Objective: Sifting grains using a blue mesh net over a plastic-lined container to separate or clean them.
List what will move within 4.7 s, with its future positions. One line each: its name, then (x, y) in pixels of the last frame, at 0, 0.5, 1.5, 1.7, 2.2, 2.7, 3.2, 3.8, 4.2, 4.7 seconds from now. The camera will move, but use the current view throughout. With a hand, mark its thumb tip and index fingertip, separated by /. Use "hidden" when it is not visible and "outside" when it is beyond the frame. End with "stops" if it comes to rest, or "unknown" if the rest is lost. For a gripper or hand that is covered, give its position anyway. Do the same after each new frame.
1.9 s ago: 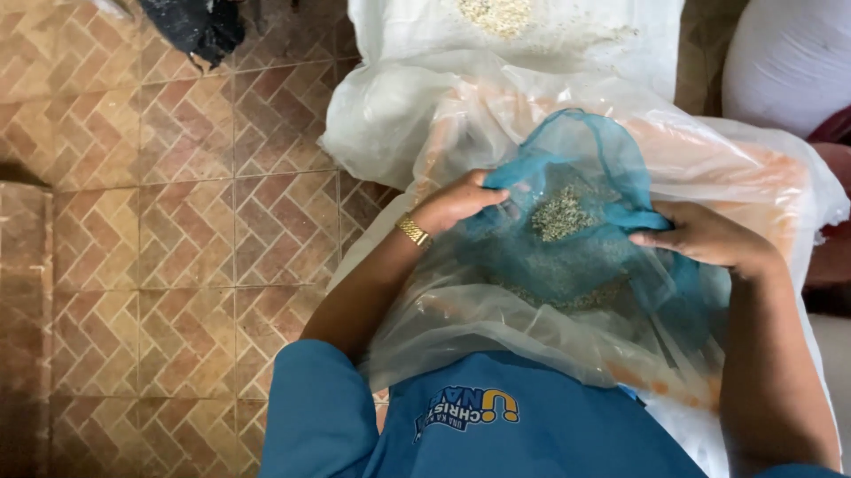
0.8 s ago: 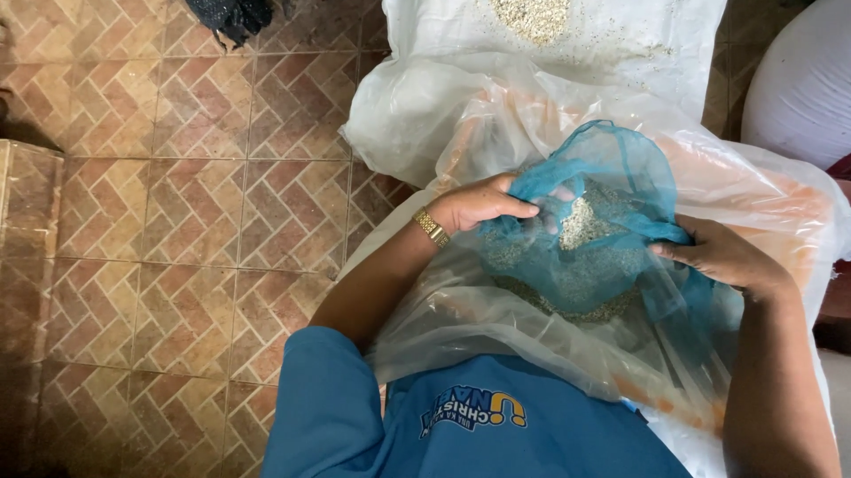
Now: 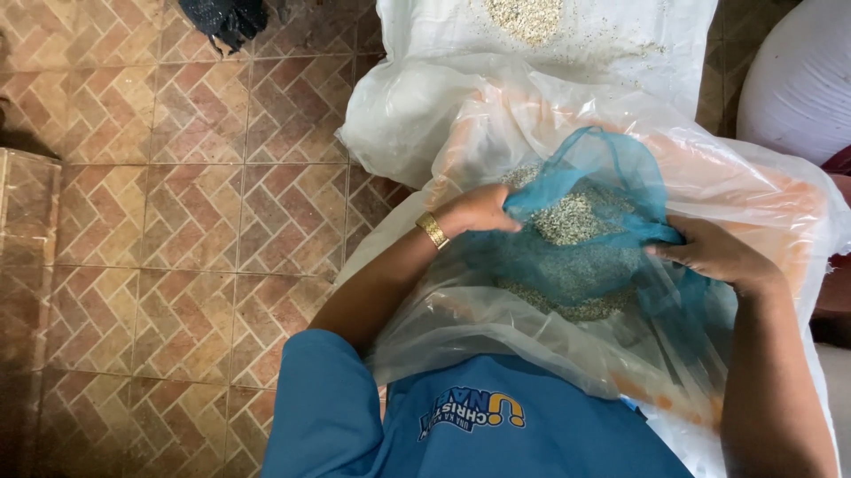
blue mesh net with grains: (588, 223) (585, 214) (590, 223) (588, 211) (591, 201) (598, 206) (596, 209) (576, 210) stops
left hand: (522, 230)/(516, 217) (516, 197)/(523, 186) (519, 207)/(509, 209) (530, 197)/(543, 196) (552, 188)/(578, 188) (524, 197)/(532, 191) (534, 194)/(550, 192) (545, 195)/(574, 190) (543, 199)/(572, 193) (544, 206)/(571, 201)
right hand: (643, 247)/(659, 256) (649, 239)/(656, 246) (637, 249)/(617, 221) (631, 233)/(637, 242) (632, 227)/(632, 217) (655, 219)/(638, 216) (638, 237)/(624, 209) (621, 243)/(615, 213) (623, 243)/(617, 222) (625, 244)/(620, 229)

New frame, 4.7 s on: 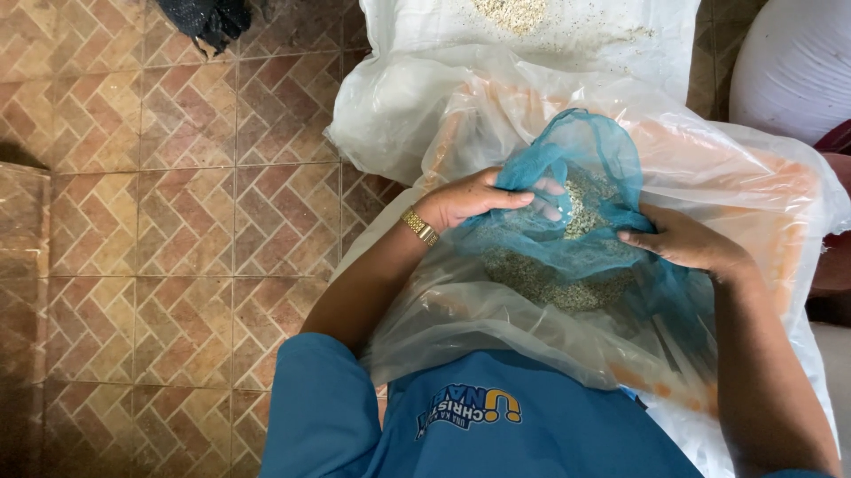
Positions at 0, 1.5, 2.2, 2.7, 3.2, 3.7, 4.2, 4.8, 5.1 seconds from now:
blue mesh net with grains: (565, 202) (569, 210) (578, 202) (574, 196) (578, 200) (595, 204) (580, 199) (572, 201) (576, 207)
left hand: (533, 198)/(561, 191) (510, 191)/(519, 191) (514, 192)/(529, 186) (537, 195)/(565, 188) (523, 192)/(544, 186) (513, 199)/(527, 183) (531, 190)/(552, 179) (534, 191)/(561, 179) (527, 196)/(547, 189)
right hand: (617, 233)/(613, 218) (617, 230)/(620, 233) (625, 229)/(610, 202) (623, 231)/(613, 206) (630, 216)/(626, 214) (648, 229)/(647, 235) (620, 217)/(638, 226) (615, 227)/(607, 204) (622, 226)/(617, 227)

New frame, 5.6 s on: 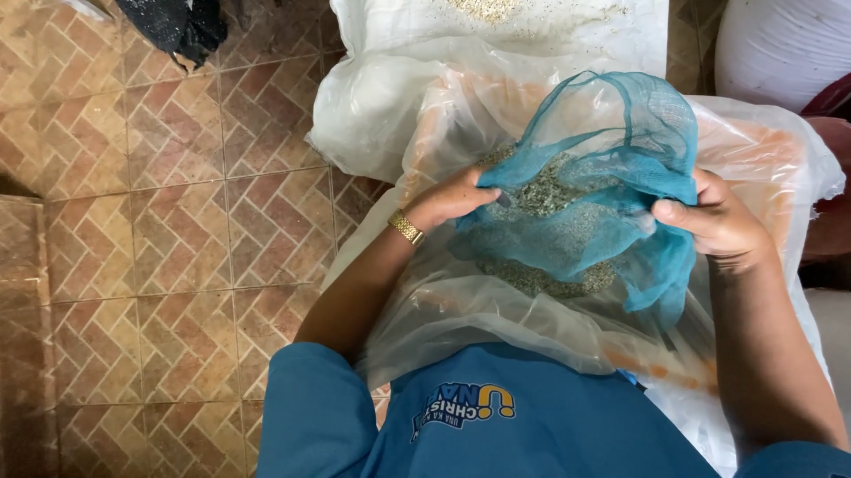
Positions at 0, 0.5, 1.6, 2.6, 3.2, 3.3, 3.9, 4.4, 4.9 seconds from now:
blue mesh net with grains: (588, 193) (565, 191) (570, 188) (559, 188) (566, 195) (570, 195) (569, 191) (557, 189) (558, 194)
left hand: (501, 191)/(511, 190) (513, 186)/(537, 172) (502, 187)/(519, 173) (519, 189)/(544, 169) (505, 196)/(524, 181) (500, 197)/(518, 186) (513, 190)/(535, 173) (517, 186)/(543, 165) (505, 191)/(525, 178)
right hand: (659, 210)/(654, 200) (614, 207)/(617, 210) (619, 210)/(605, 198) (612, 211)/(605, 196) (618, 211)/(614, 214) (625, 219)/(614, 212) (608, 215)/(625, 220) (612, 216)/(603, 195) (610, 220)/(602, 204)

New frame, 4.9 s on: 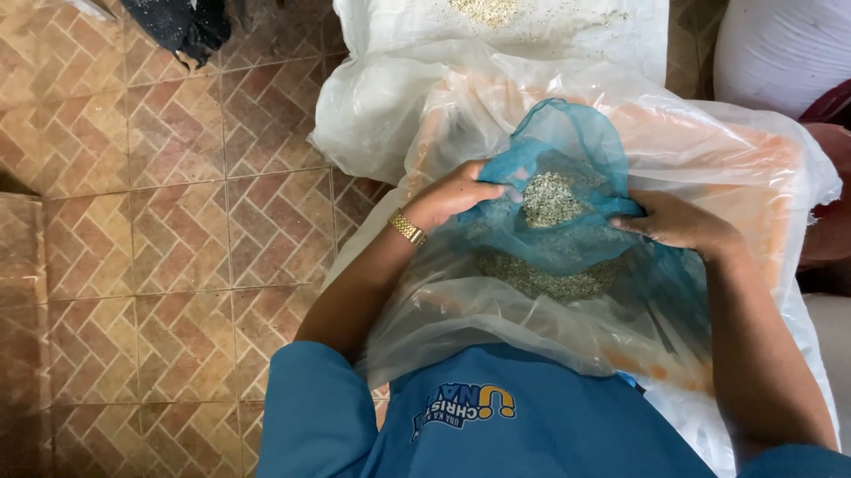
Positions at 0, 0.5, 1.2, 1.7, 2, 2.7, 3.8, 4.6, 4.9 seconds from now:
right hand: (609, 220)/(602, 204) (604, 225)/(598, 220) (599, 225)/(612, 229) (601, 224)/(606, 230) (602, 224)/(601, 226) (603, 225)/(614, 231) stops

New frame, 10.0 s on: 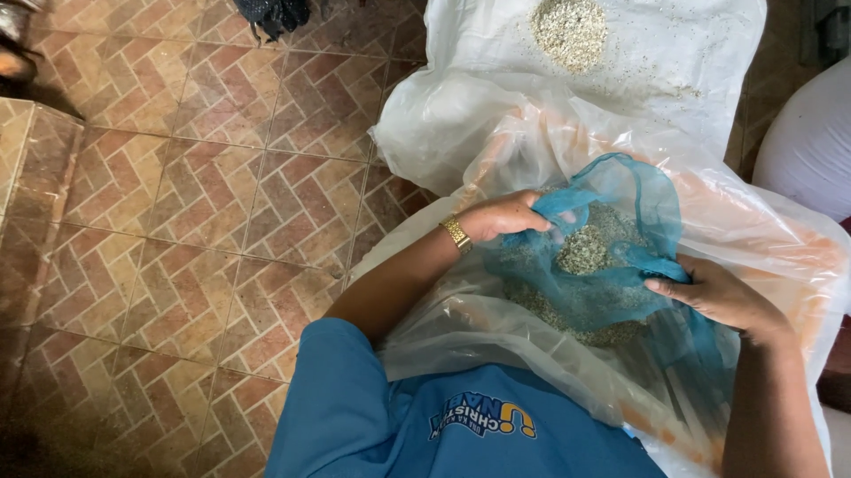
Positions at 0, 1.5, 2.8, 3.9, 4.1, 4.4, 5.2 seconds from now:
blue mesh net with grains: (598, 246) (602, 247) (625, 253) (635, 230) (639, 234) (611, 239) (612, 244)
left hand: (552, 227)/(573, 222) (553, 227)/(574, 222) (545, 229)/(554, 221) (538, 239)/(543, 233) (557, 237)/(563, 223) (566, 230)/(572, 219) (564, 215)/(565, 214)
right hand: (645, 284)/(656, 291) (645, 283)/(653, 293) (673, 299)/(657, 278) (685, 254)/(679, 243) (695, 258)/(690, 241) (658, 268)/(653, 237) (678, 285)/(662, 244)

